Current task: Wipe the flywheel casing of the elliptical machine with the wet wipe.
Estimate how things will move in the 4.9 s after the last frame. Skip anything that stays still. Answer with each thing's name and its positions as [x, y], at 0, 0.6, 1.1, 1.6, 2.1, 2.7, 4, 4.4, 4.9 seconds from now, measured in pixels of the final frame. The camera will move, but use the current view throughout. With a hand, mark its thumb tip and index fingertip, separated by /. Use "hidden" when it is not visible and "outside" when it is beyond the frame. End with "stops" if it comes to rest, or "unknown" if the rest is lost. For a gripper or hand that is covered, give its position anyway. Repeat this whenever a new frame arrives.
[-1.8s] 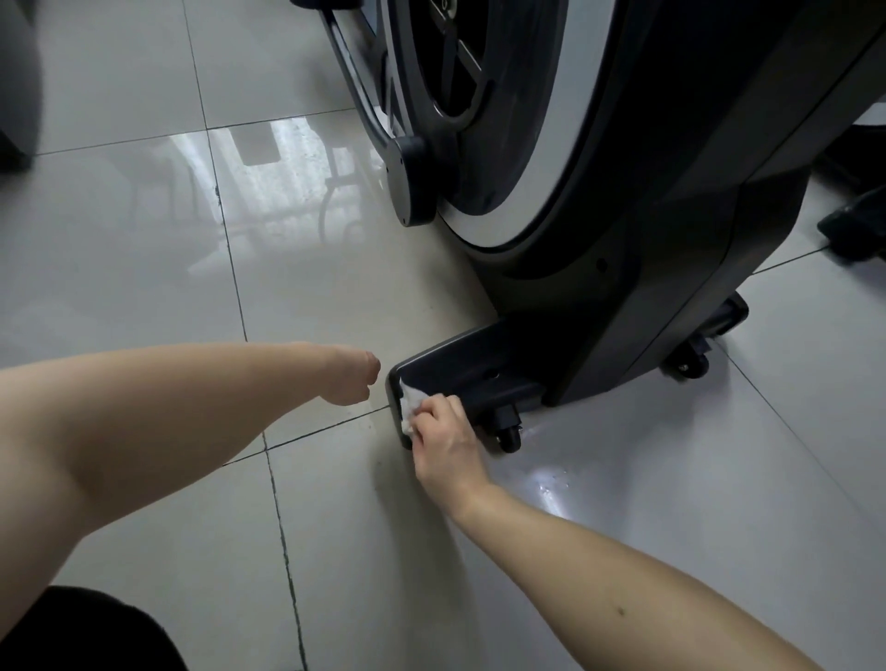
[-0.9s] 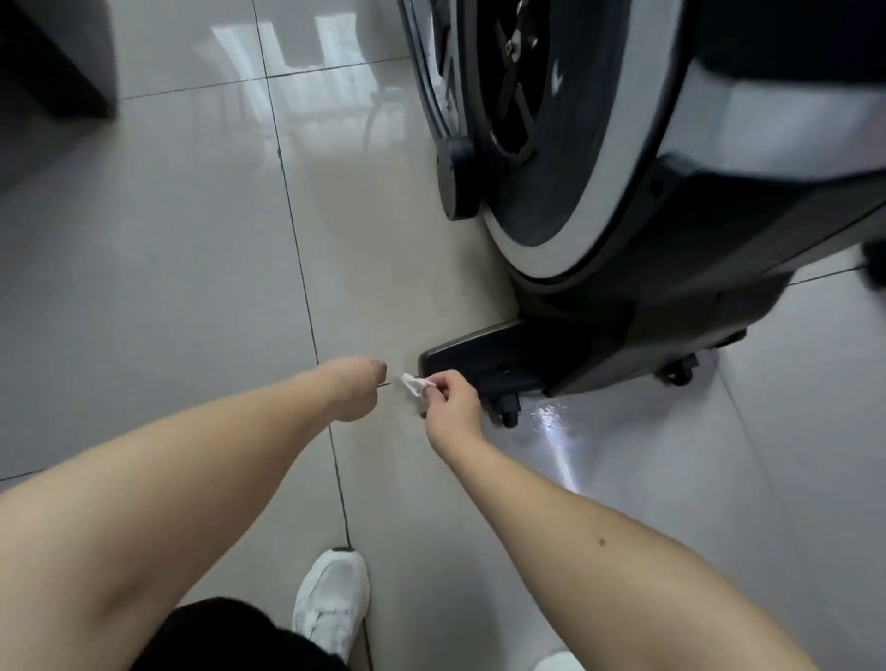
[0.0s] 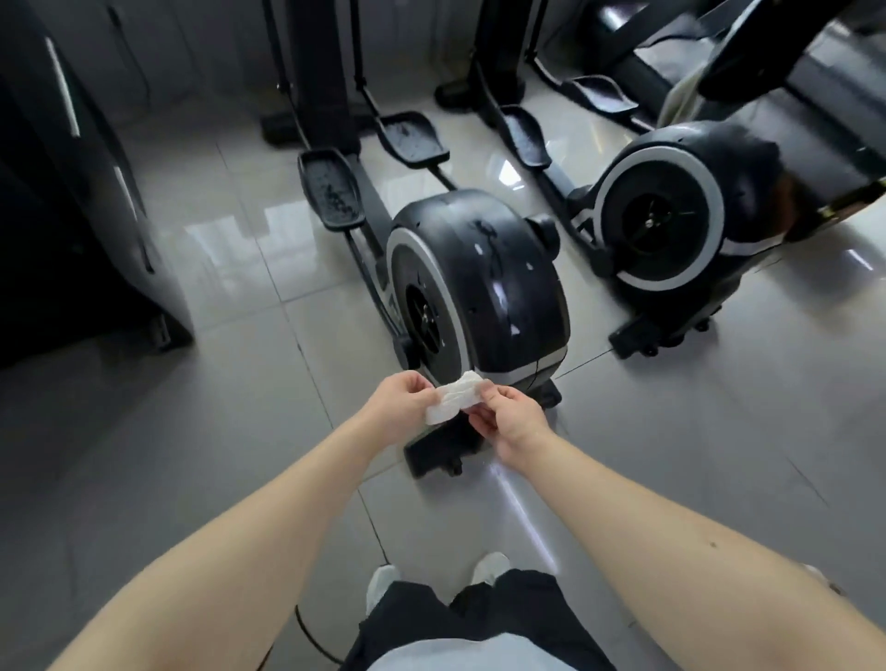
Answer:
white wet wipe: [455, 397] [503, 304] [497, 277] [409, 229] [373, 238] [346, 276] [447, 332] [440, 331] [442, 343]
left hand: [437, 400]/[430, 403] [502, 304]/[487, 290] [484, 270]/[491, 240] [407, 211]/[391, 222] [374, 217]/[363, 212] [343, 257]/[351, 266] [422, 327]/[437, 310] stops
right hand: [481, 387]/[473, 392] [537, 289]/[513, 293] [515, 268]/[513, 267] [421, 229]/[426, 231] [391, 249]/[394, 252] [357, 271]/[359, 276] [447, 335]/[450, 329] [441, 333]/[441, 329] [443, 346]/[444, 342]

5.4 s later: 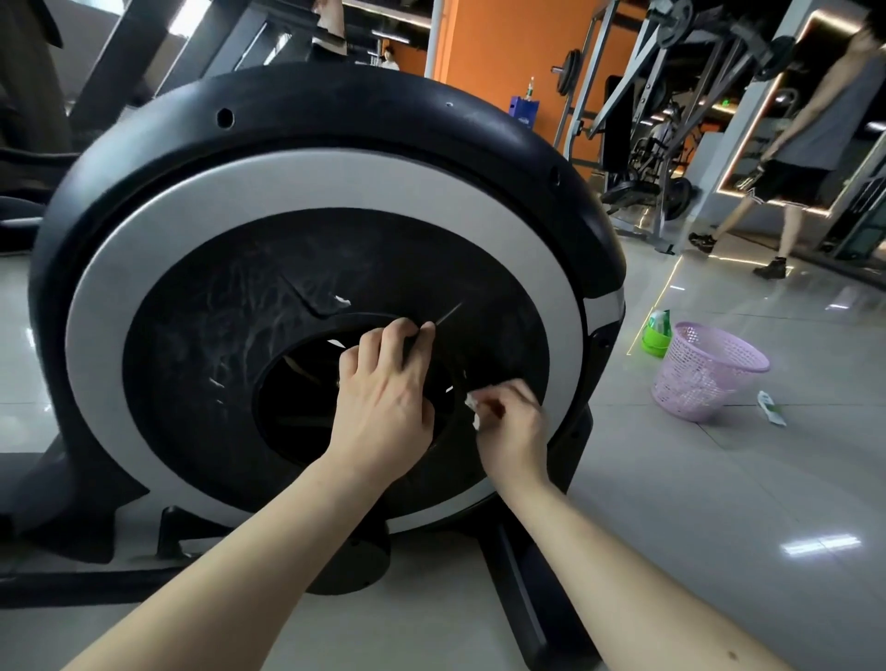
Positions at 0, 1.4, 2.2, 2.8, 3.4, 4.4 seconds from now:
white wet wipe: [473, 408] [497, 310] [386, 306] [382, 300] [284, 281] [325, 300]
left hand: [412, 402]/[417, 329] [392, 392]/[403, 326] [291, 342]/[287, 314] [237, 323]/[247, 316] [235, 309]/[253, 307] [217, 305]/[235, 298]
right hand: [483, 412]/[473, 401] [519, 299]/[513, 282] [403, 321]/[382, 314] [410, 317]/[382, 308] [305, 285]/[287, 293] [349, 312]/[317, 299]

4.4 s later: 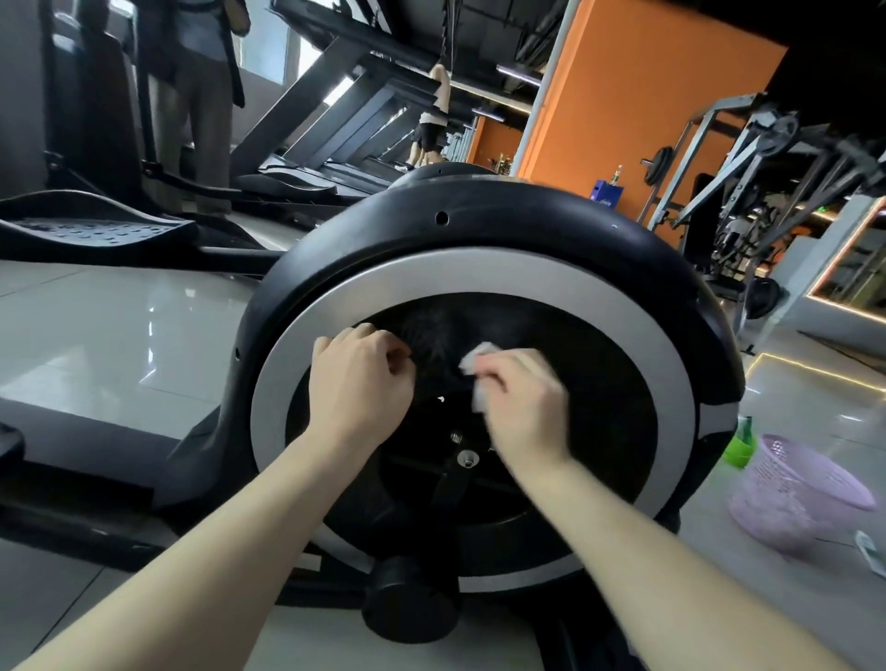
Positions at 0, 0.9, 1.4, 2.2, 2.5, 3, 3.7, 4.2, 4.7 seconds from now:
white wet wipe: [478, 367] [396, 330] [428, 315] [449, 364] [440, 432] [444, 430] [451, 370] [369, 330] [349, 379]
left hand: [395, 356]/[405, 351] [351, 344]/[357, 345] [343, 341]/[354, 343] [364, 367]/[375, 367] [390, 397]/[400, 395] [438, 426]/[432, 435] [381, 383]/[396, 369] [344, 367]/[356, 363] [304, 365]/[311, 363]
right hand: [494, 380]/[473, 365] [420, 339]/[398, 343] [452, 324]/[430, 329] [466, 377]/[448, 373] [452, 442]/[435, 436] [459, 432]/[466, 413] [456, 381]/[450, 373] [384, 331]/[380, 334] [364, 383]/[356, 393]

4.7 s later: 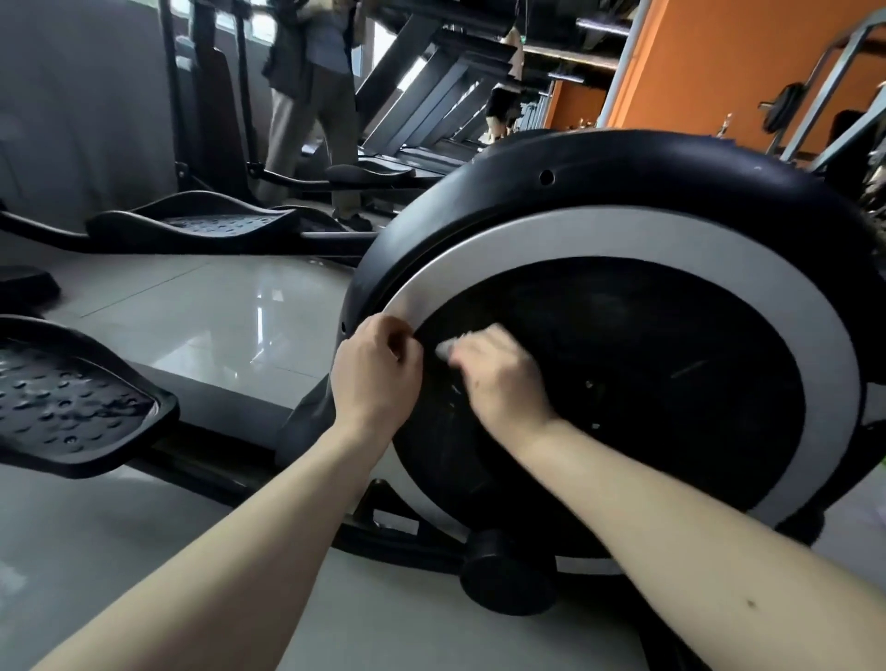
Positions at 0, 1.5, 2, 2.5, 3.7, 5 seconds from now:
white wet wipe: [447, 350] [437, 416] [445, 439] [419, 314] [458, 359] hidden
left hand: [406, 336]/[412, 334] [387, 375]/[392, 375] [388, 379]/[394, 378] [361, 379]/[367, 379] [396, 404]/[401, 405] [382, 452]/[386, 460]
right hand: [462, 354]/[455, 364] [458, 417]/[449, 428] [470, 452]/[467, 455] [441, 320]/[424, 324] [474, 356]/[462, 370] [465, 492]/[455, 497]

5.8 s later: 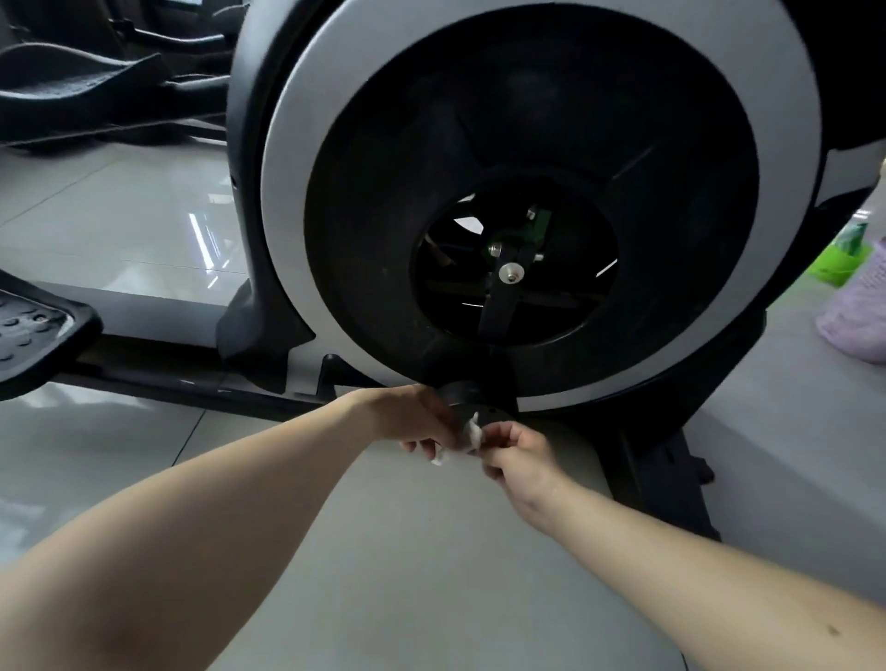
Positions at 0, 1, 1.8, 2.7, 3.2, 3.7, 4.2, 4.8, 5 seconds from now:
white wet wipe: [465, 436] [445, 390] [625, 365] [730, 248] [648, 315] [688, 253] [637, 321] [522, 398] [530, 412]
left hand: [457, 444]/[460, 444] [373, 434]/[378, 435] [504, 379]/[514, 371] [546, 359]/[558, 354] [513, 378]/[524, 375] [506, 365]/[516, 360] [472, 387]/[482, 387] [399, 409]/[409, 423] [397, 416]/[397, 430]
right hand: [478, 459]/[475, 440] [440, 414]/[434, 415] [629, 375]/[633, 366] [731, 248]/[748, 254] [648, 315]/[650, 321] [694, 249]/[700, 256] [646, 324]/[649, 328] [530, 402]/[533, 404] [543, 417]/[548, 417]

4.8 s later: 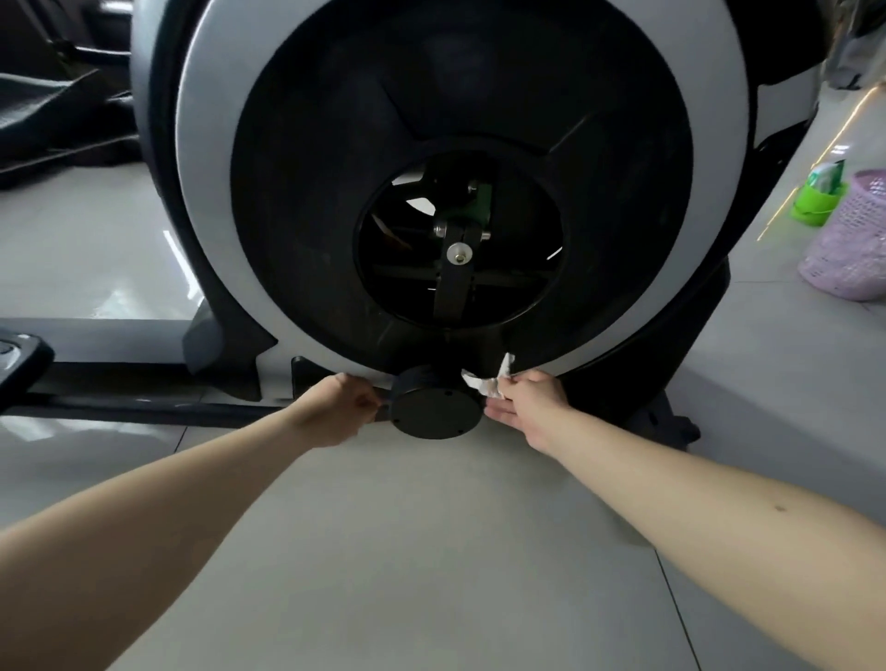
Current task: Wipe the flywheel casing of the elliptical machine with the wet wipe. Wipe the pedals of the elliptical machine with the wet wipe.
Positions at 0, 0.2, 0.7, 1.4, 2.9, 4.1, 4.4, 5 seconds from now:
white wet wipe: [491, 379] [502, 391] [429, 399] [391, 408] hidden outside outside outside
left hand: [367, 405]/[377, 417] [366, 412]/[369, 425] [358, 431]/[364, 441] [352, 382]/[361, 411] outside outside outside outside
right hand: [500, 382]/[503, 384] [514, 396]/[520, 395] [431, 403]/[440, 404] [417, 415]/[406, 402] unknown

